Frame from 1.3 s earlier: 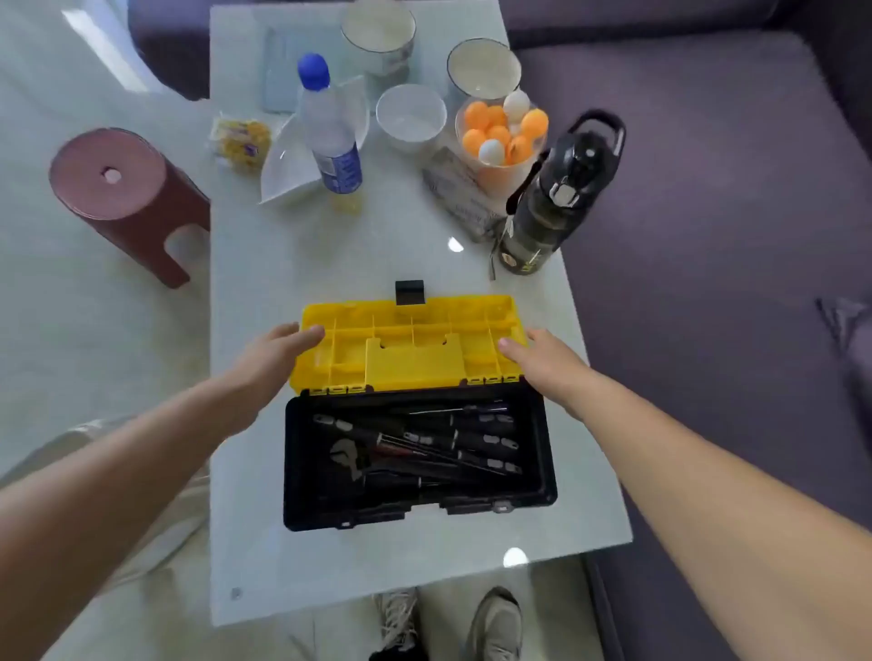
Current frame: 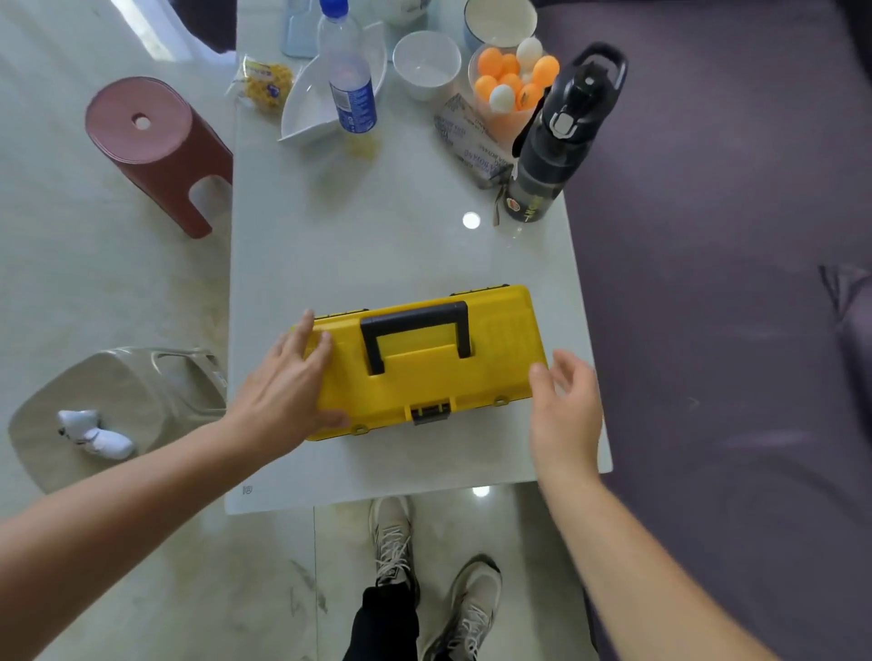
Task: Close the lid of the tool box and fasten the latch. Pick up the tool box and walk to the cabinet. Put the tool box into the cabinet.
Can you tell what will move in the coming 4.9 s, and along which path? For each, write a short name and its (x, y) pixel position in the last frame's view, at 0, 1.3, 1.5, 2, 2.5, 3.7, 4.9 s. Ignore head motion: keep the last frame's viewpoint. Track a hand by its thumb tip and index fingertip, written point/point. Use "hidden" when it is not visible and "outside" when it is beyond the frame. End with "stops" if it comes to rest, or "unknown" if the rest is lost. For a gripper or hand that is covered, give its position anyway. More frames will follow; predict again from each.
yellow and black tool box: (422, 363) (422, 359) (422, 360) (662, 524) hidden hidden hidden
left hand: (351, 421)/(324, 329) (450, 341)/(456, 324) (450, 348)/(453, 358) (825, 494)/(766, 499) unknown
right hand: (535, 365)/(547, 350) (484, 368)/(543, 325) (485, 369)/(546, 326) (831, 519)/outside unknown

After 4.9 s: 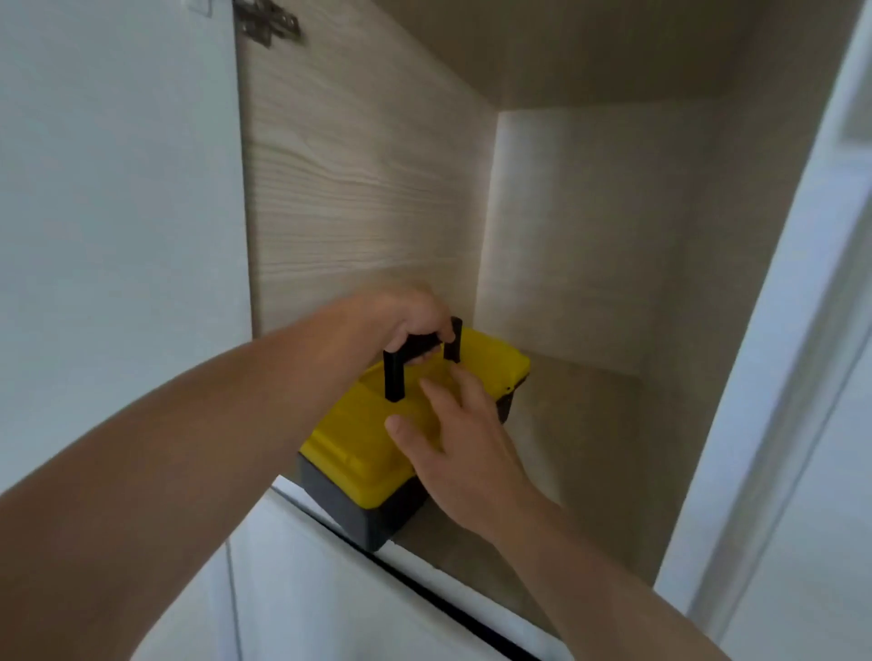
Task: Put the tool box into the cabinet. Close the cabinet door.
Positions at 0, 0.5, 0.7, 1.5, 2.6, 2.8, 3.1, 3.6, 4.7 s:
yellow and black tool box: (406, 425) (431, 428) (424, 419) (477, 387) (521, 648) (521, 648) (521, 648) (521, 648) hidden
white cabinet door: (116, 245) (116, 245) (116, 245) (116, 245) outside outside outside hidden (487, 253)
left hand: (448, 339)/(441, 347) (443, 353)/(442, 351) (408, 390)/(421, 387) (422, 402)/(448, 354) unknown
right hand: (391, 415)/(420, 367) (396, 447)/(432, 401) (386, 457)/(414, 399) (449, 409)/(471, 374) outside outside outside unknown

